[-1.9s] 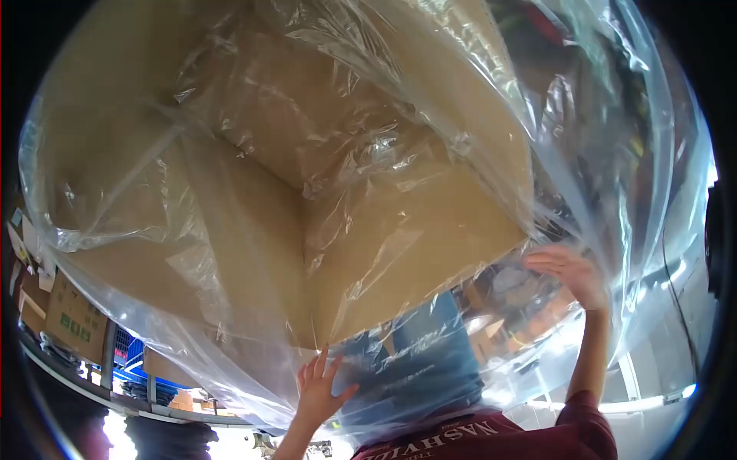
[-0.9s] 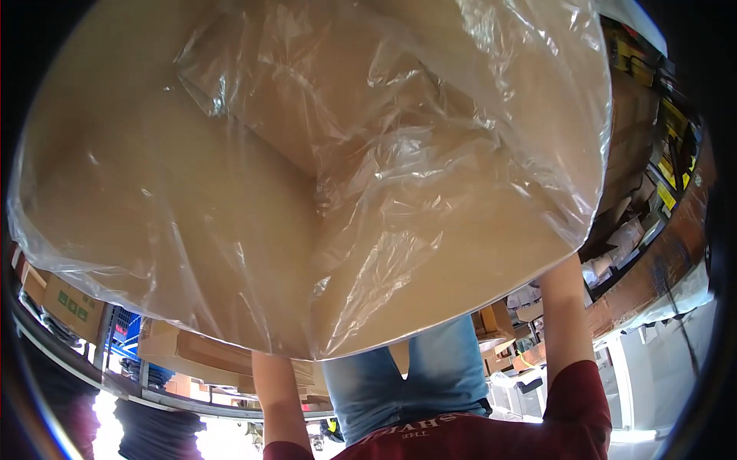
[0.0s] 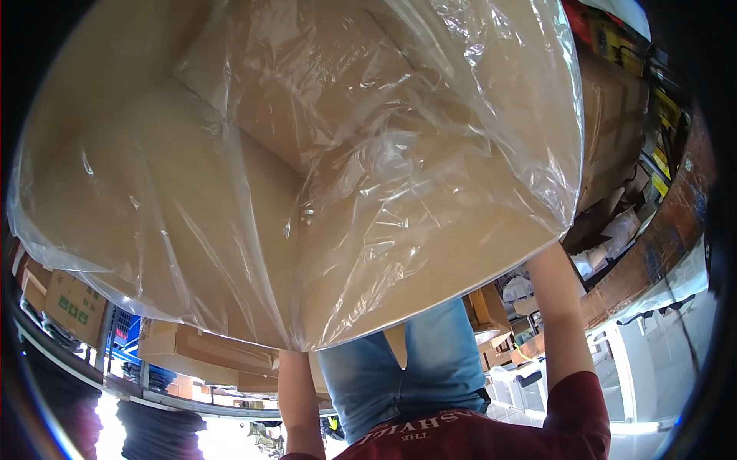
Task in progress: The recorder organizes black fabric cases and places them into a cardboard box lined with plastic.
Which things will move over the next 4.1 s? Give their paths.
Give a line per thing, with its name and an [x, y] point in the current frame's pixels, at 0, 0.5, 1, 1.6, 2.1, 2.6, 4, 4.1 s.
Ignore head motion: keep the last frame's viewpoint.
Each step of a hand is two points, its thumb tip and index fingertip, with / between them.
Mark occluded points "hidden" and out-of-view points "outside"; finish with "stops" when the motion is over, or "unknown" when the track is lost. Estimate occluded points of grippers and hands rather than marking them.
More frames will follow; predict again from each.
clear plastic box liner: [328, 161] [332, 161] [352, 150] [345, 145] [351, 148] [339, 132] [330, 135] [328, 138]
left hand: [297, 311]/[315, 304] [397, 344]/[416, 347] [351, 192]/[343, 179] [338, 181]/[336, 170] [334, 185]/[334, 173] [271, 148]/[259, 154] [299, 176]/[286, 151] [299, 177]/[287, 154]
right hand: [530, 323]/[526, 319] [431, 256]/[429, 272] [436, 127]/[431, 111] [407, 144]/[398, 121] [401, 140]/[402, 119] [398, 61]/[401, 46] [390, 92]/[380, 63] [388, 96]/[379, 68]

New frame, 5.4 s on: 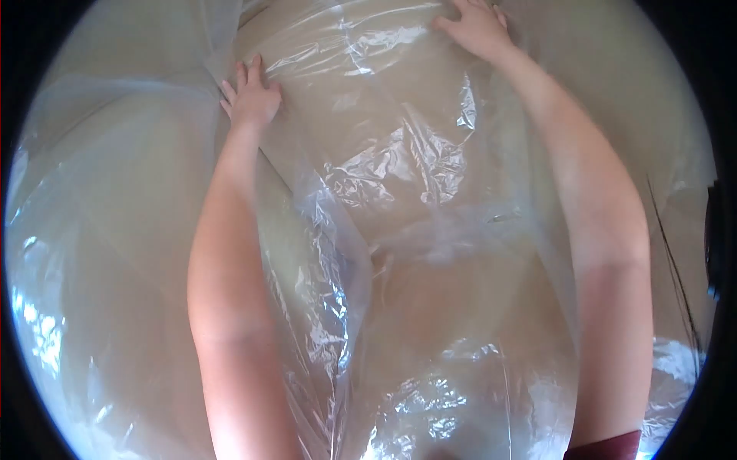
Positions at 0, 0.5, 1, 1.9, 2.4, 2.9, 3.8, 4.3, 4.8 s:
large open cardboard box: [374, 207] [374, 207] [339, 165] [337, 155] [513, 296] [588, 343] [612, 450] [625, 422] [609, 457]
clear plastic box liner: [380, 201] outside outside outside outside outside outside [609, 449] outside
left hand: [269, 78]/[251, 54] [203, 218]/[181, 131] [55, 351]/[30, 325] [104, 337]/[104, 310] [358, 414]/[366, 406] [416, 439]/[439, 433] [481, 450]/[469, 432] [508, 366]/[496, 351] [539, 378]/[527, 375]

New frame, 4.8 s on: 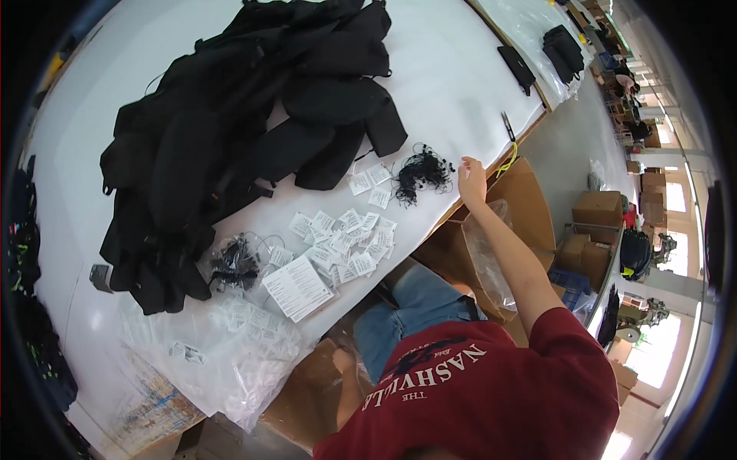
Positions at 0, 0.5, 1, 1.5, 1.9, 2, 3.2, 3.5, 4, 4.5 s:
left hand: [344, 343]/[344, 352] [376, 300]/[368, 300] [418, 306]/[406, 295] [394, 273]/[385, 262] [382, 262]/[378, 256] [391, 264]/[388, 261] [393, 268]/[384, 262] [404, 268]/[390, 269] [420, 278]/[411, 272] [405, 259]/[393, 247]
right hand: [461, 167]/[462, 160] [462, 147]/[462, 140] [465, 153]/[464, 145] [463, 150]/[461, 142] [443, 134]/[444, 130] [451, 131]/[453, 127] [446, 147]/[446, 136] [450, 148]/[450, 136] [464, 171]/[462, 152] [458, 162]/[456, 145]

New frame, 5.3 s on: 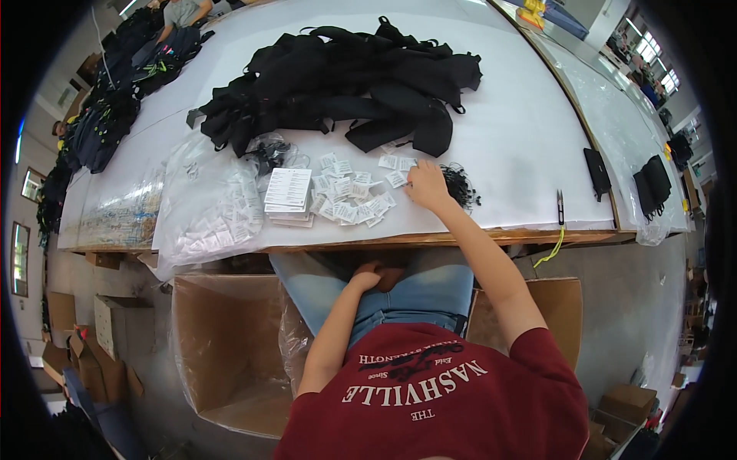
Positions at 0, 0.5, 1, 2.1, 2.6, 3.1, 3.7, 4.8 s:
black and white hang tag: [288, 190] [288, 190] [292, 191] [375, 223] [400, 233] [402, 231] [402, 235] [383, 230]
black tag string: [415, 167] [431, 163] [462, 129] [415, 233] [413, 240] hidden hidden [405, 238]
left hand: [388, 271]/[382, 265] [396, 271]/[390, 265] [302, 200]/[284, 187] [390, 229]/[381, 213] [415, 242]/[409, 223] [416, 240]/[411, 222] [417, 242]/[412, 223] [404, 235]/[394, 220]
right hand: [407, 190]/[411, 183] [433, 160]/[438, 162] [458, 123]/[459, 126] [424, 229]/[407, 220] [409, 253]/[417, 204] [406, 259]/[411, 209] [404, 259]/[413, 210] [408, 242]/[407, 245]

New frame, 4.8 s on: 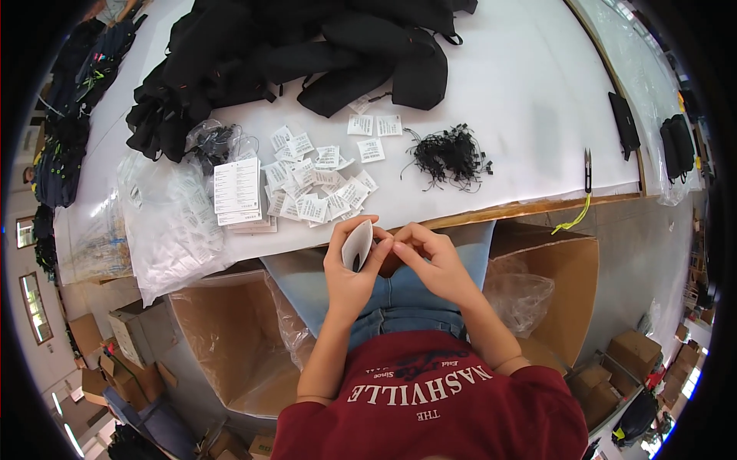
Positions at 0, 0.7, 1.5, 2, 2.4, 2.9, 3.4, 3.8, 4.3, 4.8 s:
black and white hang tag: [358, 246] [373, 253] [386, 281] [389, 262] [388, 245] [398, 242] [418, 238] hidden hidden hidden
black tag string: [391, 238] [393, 229] [396, 254] [386, 246] [399, 228] [412, 227] [404, 201] [397, 215] [406, 214] [413, 222]
black fabric zip case: [294, 62] [294, 62] [294, 62] [294, 62] [294, 62] [284, 55] [366, 156] [361, 162] stops
left hand: [389, 241]/[373, 221] [386, 241]/[381, 232] [385, 257]/[391, 253] [379, 238]/[381, 241] [285, 103]/[269, 107] [288, 89]/[286, 90] [387, 203]/[393, 191] [383, 215]/[384, 210] [374, 220]/[376, 218] [404, 228]/[401, 224]
right hand: [396, 245]/[396, 247] [395, 235]/[400, 233] [403, 257]/[404, 248] [391, 256]/[394, 253] [398, 252]/[400, 253] [412, 240]/[412, 241] [407, 204]/[408, 201] [400, 218]/[399, 211] [429, 209]/[430, 206] [422, 215]/[421, 221]

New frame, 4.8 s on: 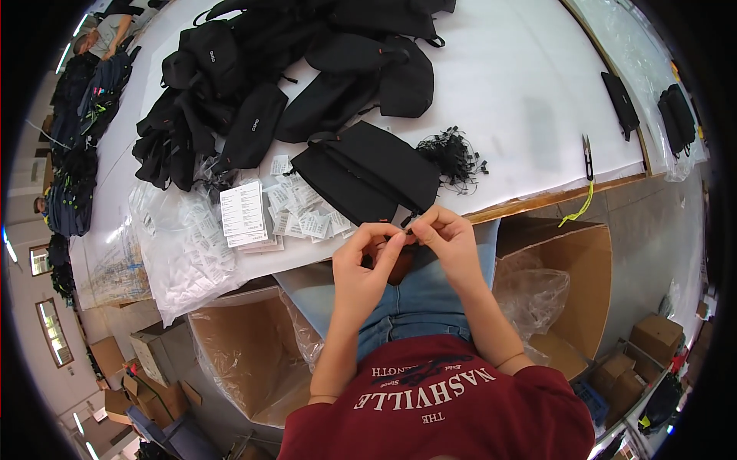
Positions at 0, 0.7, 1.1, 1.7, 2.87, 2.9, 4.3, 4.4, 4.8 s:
black and white hang tag: hidden hidden hidden [407, 255] [415, 253] [419, 250] [410, 265] [413, 272] [400, 255]
black tag string: [407, 231] [404, 246] hidden hidden hidden hidden [448, 289] [448, 293] hidden
black fabric zip case: [346, 184] [343, 185] [318, 195] [343, 193] [343, 237] [336, 233] [418, 331] [420, 332] [419, 285]
left hand: [398, 237]/[395, 234] [401, 252]/[394, 243] [405, 284]/[403, 279] [343, 193]/[342, 173] [343, 285]/[339, 267] [341, 282]/[336, 265] [381, 345]/[374, 343] [382, 345]/[377, 343] [389, 309]/[385, 293]
right hand: [414, 223]/[415, 229] [405, 251]/[411, 255] [348, 223]/[346, 194] [373, 186]/[377, 180] [395, 264]/[387, 208] [393, 266]/[388, 212] [419, 247]/[413, 278] [421, 249]/[412, 279] [412, 269]/[430, 267]

